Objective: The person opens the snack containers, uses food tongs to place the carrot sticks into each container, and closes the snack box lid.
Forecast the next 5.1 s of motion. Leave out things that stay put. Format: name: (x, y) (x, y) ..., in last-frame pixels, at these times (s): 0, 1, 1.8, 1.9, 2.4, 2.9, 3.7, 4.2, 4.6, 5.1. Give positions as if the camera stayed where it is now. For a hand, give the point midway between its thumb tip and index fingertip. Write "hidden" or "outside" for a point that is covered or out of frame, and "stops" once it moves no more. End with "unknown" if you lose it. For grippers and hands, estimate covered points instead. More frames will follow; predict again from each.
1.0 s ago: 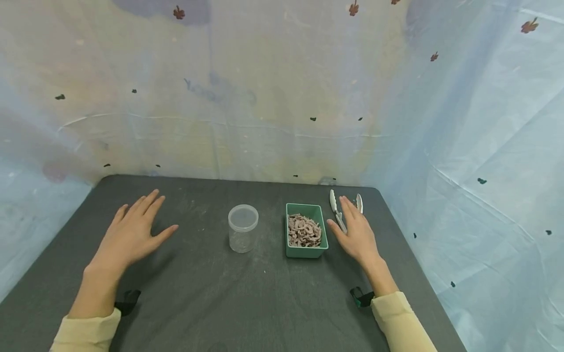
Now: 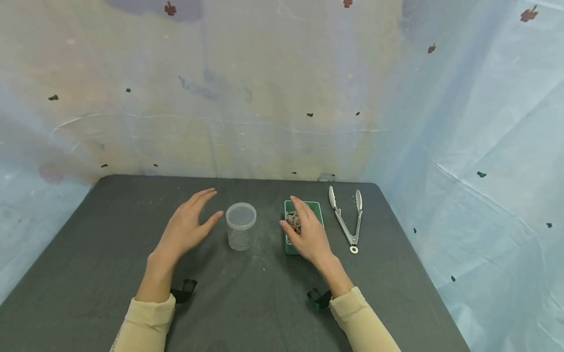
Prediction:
left hand: (214, 203) (233, 214) (231, 215) (231, 215) (232, 215) (230, 217) (233, 216) (233, 218) (237, 216) (238, 217)
right hand: (283, 210) (255, 218) (248, 224) (248, 224) stops

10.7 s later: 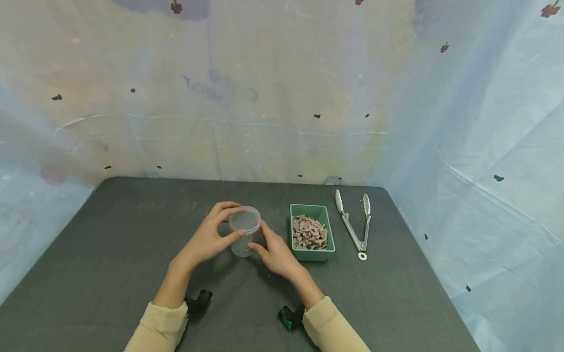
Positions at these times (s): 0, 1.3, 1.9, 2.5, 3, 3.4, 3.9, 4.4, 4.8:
round translucent plastic lid: (245, 218) (245, 218) (242, 213) (223, 205) (209, 210) (208, 225) (207, 235) stops
left hand: (241, 222) (241, 221) (238, 217) (219, 210) (205, 212) (204, 224) (203, 234) (201, 239) (203, 235)

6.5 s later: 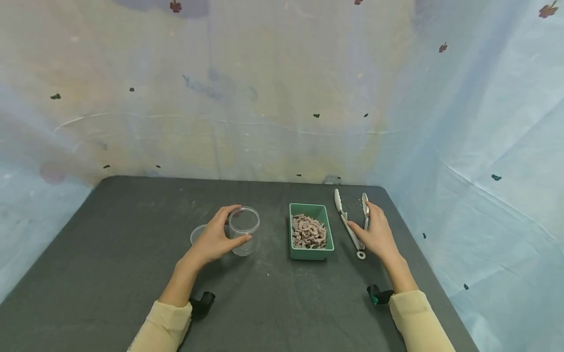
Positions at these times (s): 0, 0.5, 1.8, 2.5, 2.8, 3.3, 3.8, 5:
metal food tongs with white tips: (355, 225) (355, 224) (361, 218) (369, 217) (372, 214) (368, 215) (358, 223) (349, 224)
right hand: (356, 212) (357, 222) (363, 221) (369, 221) (371, 219) (371, 217) (362, 228) (350, 226)

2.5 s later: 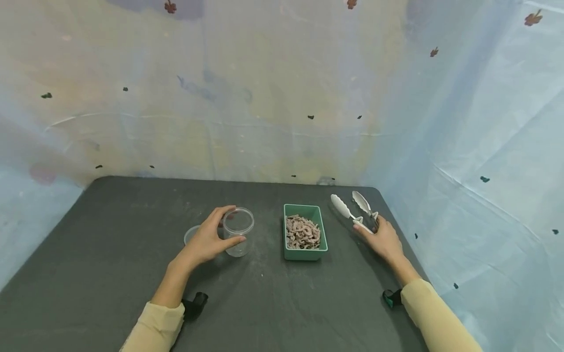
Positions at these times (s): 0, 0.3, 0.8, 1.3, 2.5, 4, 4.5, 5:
metal food tongs with white tips: (362, 218) (365, 215) (361, 216) (352, 224) (342, 225) (344, 227) (347, 226) (351, 226)
right hand: (363, 222) (364, 219) (364, 218) (356, 228) (343, 226) (348, 230) (353, 228) (355, 229)

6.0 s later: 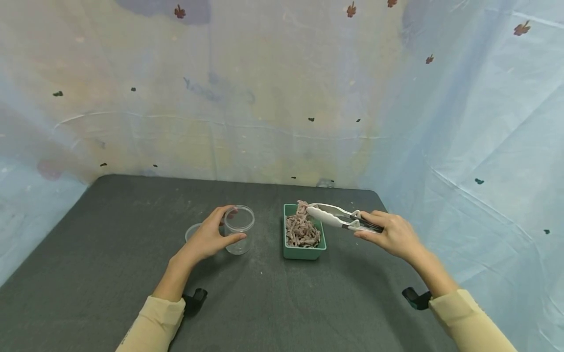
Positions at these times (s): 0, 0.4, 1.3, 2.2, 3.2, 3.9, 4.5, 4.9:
metal food tongs with white tips: (349, 218) (348, 213) (329, 205) (299, 207) (282, 213) (282, 212) (286, 210) (301, 210)
bunch of pinkish-brown strands: (302, 208) (300, 201) (281, 192) (250, 198) (234, 212) (235, 217) (238, 245) (238, 245)
right hand: (356, 225) (353, 220) (335, 211) (308, 210) (289, 218) (289, 218) (293, 216) (307, 215)

